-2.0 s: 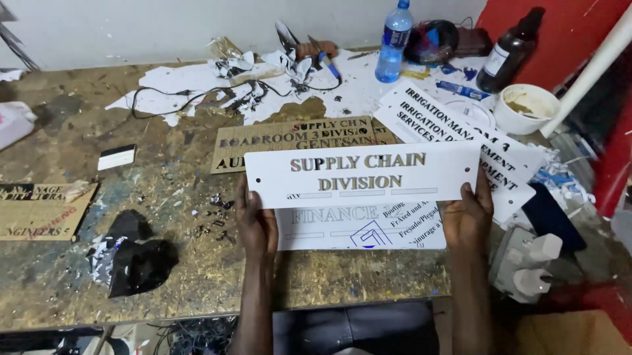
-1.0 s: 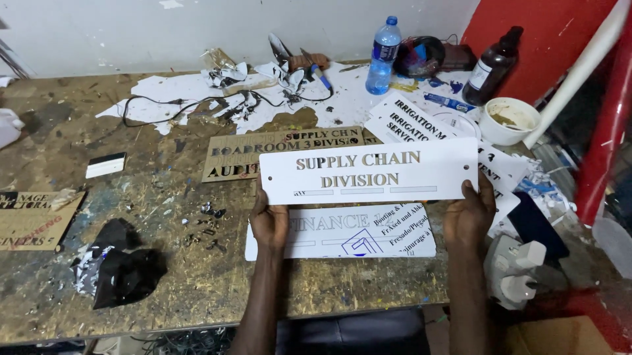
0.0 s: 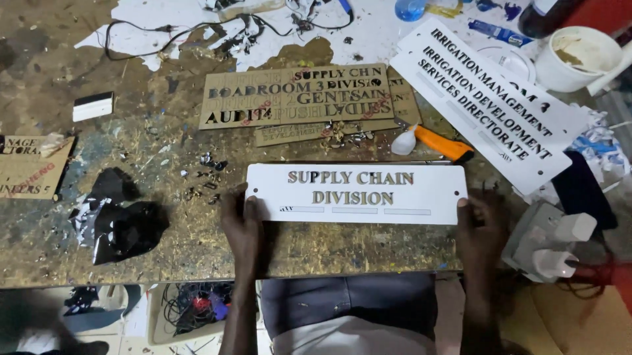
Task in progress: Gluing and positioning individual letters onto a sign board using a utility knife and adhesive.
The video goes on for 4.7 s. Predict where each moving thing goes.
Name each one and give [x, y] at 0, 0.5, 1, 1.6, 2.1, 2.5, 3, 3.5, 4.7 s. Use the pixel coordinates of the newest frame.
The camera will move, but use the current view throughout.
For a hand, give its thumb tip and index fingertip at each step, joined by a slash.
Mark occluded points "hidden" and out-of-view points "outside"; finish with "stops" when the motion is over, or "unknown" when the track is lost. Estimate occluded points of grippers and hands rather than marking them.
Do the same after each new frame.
left hand: [251, 198]/[248, 186] [278, 204]/[276, 190] [298, 197]/[286, 178] [307, 193]/[299, 180] [392, 207]/[382, 182] [385, 200]/[379, 183] [380, 200]/[380, 184] [375, 197]/[379, 186] [377, 199]/[383, 200]
right hand: [462, 203]/[467, 198] [459, 203]/[456, 196] [401, 199]/[407, 181] [398, 203]/[390, 190] [400, 205]/[383, 195] [394, 202]/[384, 203] [390, 199]/[385, 200] [399, 207]/[387, 202] [430, 185]/[420, 186]

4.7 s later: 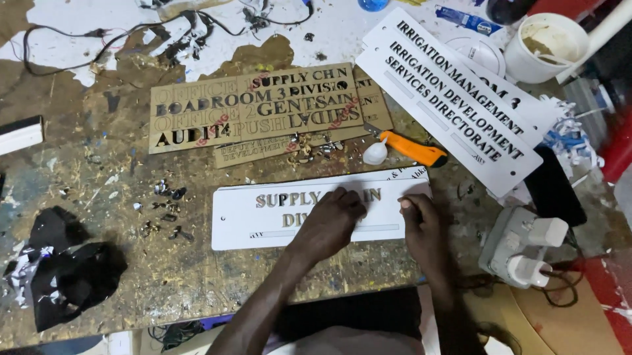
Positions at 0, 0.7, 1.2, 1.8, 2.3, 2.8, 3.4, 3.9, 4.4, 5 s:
orange utility knife: [410, 148] [410, 148] [410, 148] [410, 148] [410, 148] [410, 148] [406, 146] [429, 226] [418, 246] [409, 252]
left hand: [355, 220]/[361, 219] [353, 231]/[365, 210] [334, 220]/[348, 204] [332, 223]/[346, 203] [337, 222]/[346, 208] [336, 221]/[347, 209] [340, 225]/[351, 216] [348, 230]/[355, 224] [382, 202]/[380, 202] [355, 239]/[363, 224]
right hand: [408, 201]/[398, 202] [393, 206]/[391, 205] [379, 223]/[368, 216] [378, 221]/[359, 219] [376, 215]/[361, 217] [371, 215]/[364, 223] [408, 159]/[405, 135] [429, 214]/[420, 197] [414, 243]/[412, 225] [397, 244]/[385, 222]

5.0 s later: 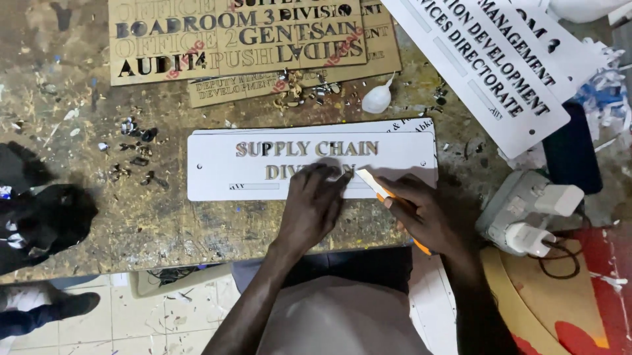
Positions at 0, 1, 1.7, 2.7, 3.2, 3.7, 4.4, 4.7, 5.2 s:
orange utility knife: [397, 212] [399, 210] [402, 213] [395, 202] [400, 203] [401, 205] [393, 195] [394, 174] [390, 172]
left hand: [340, 194]/[350, 178] [341, 198]/[353, 175] [341, 198]/[355, 178] [337, 185]/[346, 168] [340, 177]/[346, 167] [331, 165]/[332, 163] [317, 151]/[323, 145] [337, 187]/[338, 175] [341, 189]/[345, 168]
right hand: [385, 202]/[375, 178] [388, 202]/[375, 176] [390, 199]/[375, 175] [385, 194]/[369, 169] [394, 195]/[378, 172] [392, 193]/[375, 168] [389, 192]/[372, 171] [394, 168]/[375, 154] [388, 168]/[366, 152]

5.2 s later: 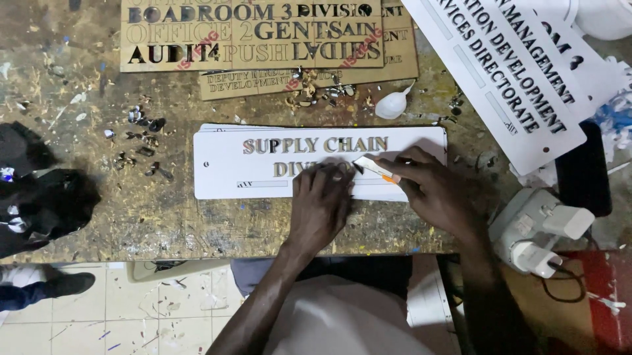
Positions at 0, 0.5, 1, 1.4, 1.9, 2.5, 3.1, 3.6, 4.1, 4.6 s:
orange utility knife: [399, 181] [398, 180] [398, 183] [399, 188] [394, 199] [393, 210] [370, 230] [352, 232] stops
left hand: [347, 195]/[353, 174] [347, 195]/[353, 170] [347, 197]/[355, 170] [337, 200]/[352, 181] [344, 197]/[340, 199] [322, 201]/[325, 199] [324, 189]/[328, 180] [327, 193]/[336, 174] [328, 189]/[333, 172] [327, 194]/[338, 175]
right hand: [396, 177]/[375, 160] [396, 175]/[372, 157] [396, 177]/[373, 161] [397, 183]/[376, 167] [392, 199]/[372, 182] [383, 196]/[372, 175] [361, 206]/[358, 185] [350, 209]/[348, 185] stops

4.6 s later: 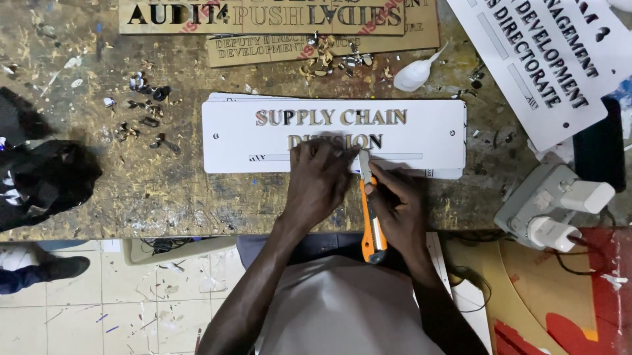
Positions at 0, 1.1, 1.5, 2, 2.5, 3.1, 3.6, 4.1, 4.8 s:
orange utility knife: [370, 211] [379, 201] [385, 196] [387, 194] [387, 195] [386, 197] [384, 201] [392, 196] [396, 172]
left hand: [346, 169]/[359, 150] [352, 143]/[367, 130] [359, 135]/[372, 127] [348, 141]/[363, 133] [359, 139]/[363, 134] [358, 152]/[366, 138] [351, 164]/[357, 153] [339, 84]/[340, 91] [369, 101]/[366, 89]
right hand: [369, 187]/[371, 162] [383, 180]/[387, 152] [393, 175]/[398, 148] [393, 174]/[399, 147] [393, 176]/[397, 148] [390, 176]/[394, 148] [389, 180]/[395, 153] [398, 173]/[404, 145] [407, 151]/[412, 124]

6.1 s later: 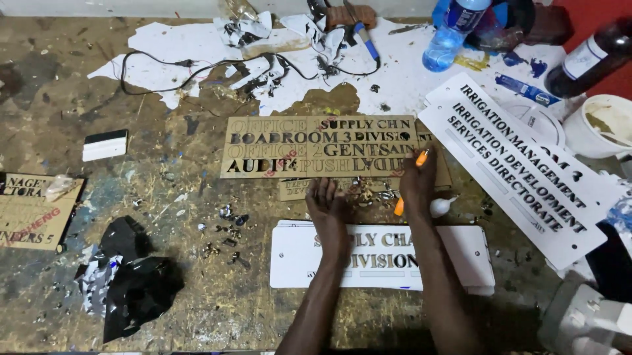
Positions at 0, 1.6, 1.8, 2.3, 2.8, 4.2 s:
orange utility knife: [411, 182] hidden [434, 160] stops
brown-backed black sheet of cut-out letters (Boadroom, Audit): [318, 147] [291, 142] [291, 144] [281, 147] [255, 135] [263, 142]
left hand: [343, 196]/[311, 180] [343, 192]/[320, 177] [339, 192]/[317, 178] [331, 194]/[324, 182] [316, 193]/[316, 178] [326, 181]/[324, 172]
right hand: [406, 154]/[430, 144] [400, 146]/[419, 115] [378, 135]/[396, 115] [374, 121]/[379, 110] [369, 120]/[371, 106] [384, 184]/[406, 151]

